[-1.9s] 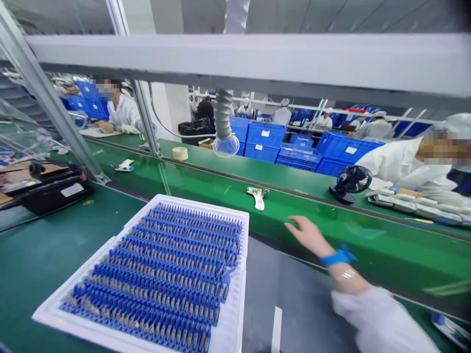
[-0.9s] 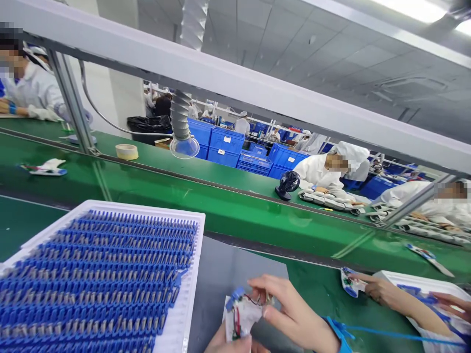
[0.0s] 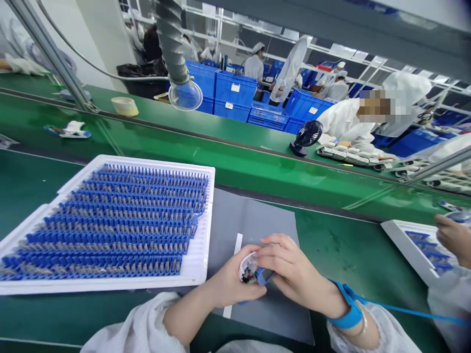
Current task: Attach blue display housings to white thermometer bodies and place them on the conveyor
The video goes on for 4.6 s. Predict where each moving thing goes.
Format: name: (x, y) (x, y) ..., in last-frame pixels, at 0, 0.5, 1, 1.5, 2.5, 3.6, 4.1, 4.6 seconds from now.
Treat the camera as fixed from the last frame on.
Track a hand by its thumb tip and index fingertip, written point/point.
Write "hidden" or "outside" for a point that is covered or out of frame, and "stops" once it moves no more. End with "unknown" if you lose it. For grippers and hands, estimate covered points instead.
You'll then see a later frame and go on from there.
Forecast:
white thermometer body with blue display housing: (252, 272) (244, 274) (242, 261) (243, 273) (241, 277) (241, 277) (244, 276) (249, 272)
left hand: (267, 295)/(266, 256) (257, 278)/(264, 251) (260, 279)/(262, 247) (263, 283)/(262, 253) (262, 280)/(262, 261) (266, 287)/(265, 267) (257, 269)/(261, 259) (261, 287)/(259, 262)
right hand: (273, 265)/(253, 266) (266, 274)/(256, 264) unknown

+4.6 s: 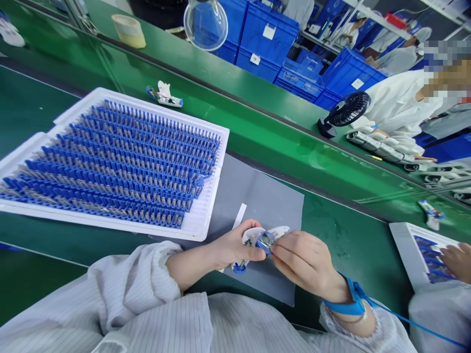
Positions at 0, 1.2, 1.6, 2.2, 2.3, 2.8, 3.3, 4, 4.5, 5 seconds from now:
white thermometer body with blue display housing: (257, 243) (288, 232) hidden hidden hidden hidden hidden hidden hidden hidden
white thermometer body with blue display housing: (166, 95) (166, 95) (166, 95) (230, 102) (241, 152) (261, 228) (256, 245) (257, 251) (253, 250) (251, 250)
left hand: (267, 259)/(264, 235) (275, 269)/(264, 221) (272, 244)/(269, 239) (264, 226)/(262, 213) (260, 228)/(252, 203) (252, 244)/(263, 212) (264, 256)/(268, 231) (270, 256)/(269, 239) stops
right hand: (274, 254)/(269, 251) (302, 230)/(298, 227) (256, 130)/(259, 131) (256, 145)/(258, 141) (264, 185)/(265, 176) (271, 251)/(263, 234) (270, 250)/(263, 239) (278, 257)/(272, 247) (274, 257)/(269, 250) (273, 258)/(269, 249)

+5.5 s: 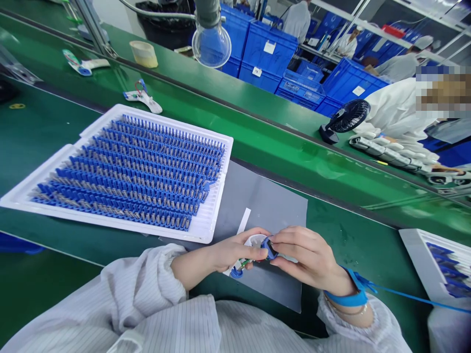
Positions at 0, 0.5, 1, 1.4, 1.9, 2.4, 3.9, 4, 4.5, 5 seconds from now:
white thermometer body with blue display housing: (254, 250) (254, 249) (253, 248) (253, 248) (254, 248) (254, 246) (264, 234) (263, 234) (259, 234) (268, 213)
left hand: (271, 254)/(271, 241) (271, 250)/(271, 240) (270, 248)/(269, 240) (271, 248)/(269, 238) (273, 251)/(269, 240) (272, 249)/(269, 240) (273, 264)/(268, 226) (274, 268)/(266, 225) (269, 259)/(266, 232) (276, 266)/(258, 214)
right hand: (275, 259)/(271, 250) (273, 257)/(271, 248) (274, 255)/(270, 247) (274, 254)/(272, 250) (274, 237)/(265, 234) (269, 238)/(268, 239) (277, 236)/(270, 228) (275, 237)/(266, 228) (261, 243)/(263, 239) (279, 225)/(277, 220)

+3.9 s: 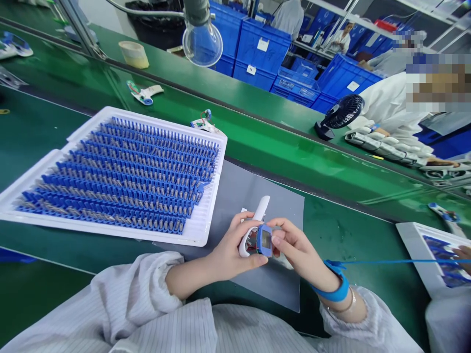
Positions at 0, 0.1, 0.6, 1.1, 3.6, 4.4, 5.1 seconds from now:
white thermometer body with blue display housing: (257, 235) (256, 235) (253, 235) (264, 215) hidden hidden hidden
white thermometer body with blue display housing: (206, 125) (206, 125) (206, 125) (206, 125) (257, 221) (249, 252) (242, 244)
left hand: (268, 265)/(264, 226) (269, 269)/(261, 225) (265, 259)/(262, 232) (271, 267)/(254, 214) (252, 223)/(255, 221) (253, 251)/(265, 228) (250, 232)/(255, 222)
right hand: (272, 236)/(266, 228) (269, 237)/(262, 228) (256, 244)/(258, 239) (274, 225)/(272, 220) (265, 244)/(254, 229) (262, 243)/(254, 234) (258, 240)/(251, 232)

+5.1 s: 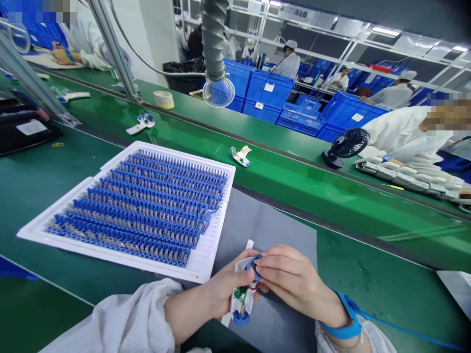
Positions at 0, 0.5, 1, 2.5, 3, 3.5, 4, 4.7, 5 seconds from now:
white thermometer body with blue display housing: (245, 287) (253, 292) (256, 285) (254, 281) (253, 276) (250, 268) (244, 288) (373, 262) (466, 301)
white thermometer body with blue display housing: (241, 156) (241, 156) (241, 156) (241, 156) (241, 156) (241, 156) (241, 156) (241, 156) (337, 183)
left hand: (254, 273)/(260, 259) (268, 308)/(266, 278) (266, 299)/(264, 272) (263, 294)/(258, 258) (268, 302)/(263, 262) (261, 288)/(262, 262) (247, 259)/(254, 254) (263, 269)/(264, 271) (263, 268)/(261, 268)
right hand: (263, 282)/(255, 272) (268, 280)/(270, 283) (268, 275)/(270, 276) (264, 285)/(258, 282) (264, 292)/(253, 287) (259, 287)/(252, 284) (264, 276)/(263, 257) (368, 271)/(376, 263) (324, 193)/(329, 188)

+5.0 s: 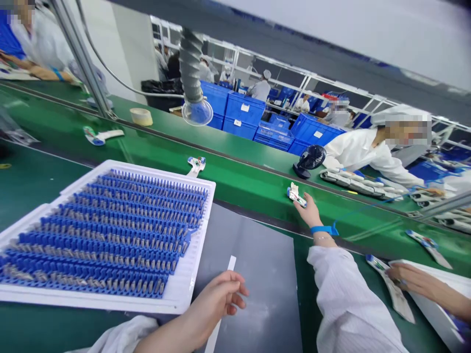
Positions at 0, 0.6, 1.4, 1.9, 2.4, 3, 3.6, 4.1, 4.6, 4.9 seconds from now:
white thermometer body with blue display housing: (297, 195) (226, 272) (229, 325) (225, 310) (227, 312) (230, 322) (227, 317) (227, 304) (231, 295) (230, 294)
right hand: (295, 201)/(298, 197) (243, 287)/(235, 260) (247, 329)/(234, 298) (244, 310)/(237, 297) (248, 308)/(243, 298) (248, 302)/(248, 302) (253, 308)/(253, 309) (244, 301)/(241, 297) (241, 307)/(233, 304) (242, 307)/(234, 304)

